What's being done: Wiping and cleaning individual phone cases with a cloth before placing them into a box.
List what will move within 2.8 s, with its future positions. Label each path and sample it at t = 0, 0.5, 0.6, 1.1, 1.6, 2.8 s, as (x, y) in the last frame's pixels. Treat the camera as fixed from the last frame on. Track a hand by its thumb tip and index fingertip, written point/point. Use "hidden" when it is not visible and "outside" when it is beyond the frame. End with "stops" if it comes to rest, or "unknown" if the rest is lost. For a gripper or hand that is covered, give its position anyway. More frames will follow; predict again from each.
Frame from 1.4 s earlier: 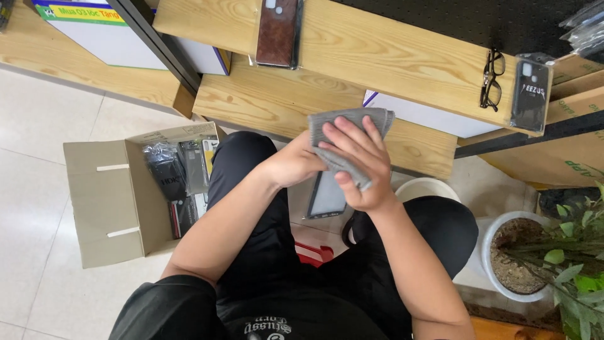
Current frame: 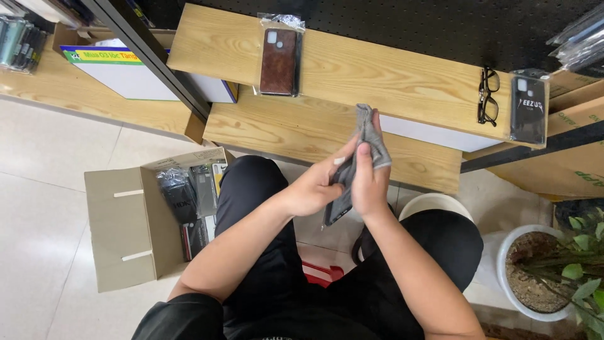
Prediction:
gray cleaning cloth: (366, 146) (355, 158) (343, 159) (344, 166) (335, 192) (372, 166)
translucent phone case with black rim: (337, 200) (331, 200) (325, 199) (322, 197) (319, 195) (326, 185)
left hand: (340, 186)/(359, 132) (337, 179)/(356, 125) (334, 177)/(351, 123) (333, 178)/(344, 121) (335, 176)/(341, 119) (326, 168)/(330, 118)
right hand: (362, 143)/(374, 116) (350, 158)/(355, 124) (341, 170)/(339, 134) (350, 178)/(335, 143) (357, 212)/(337, 186) (380, 155)/(368, 142)

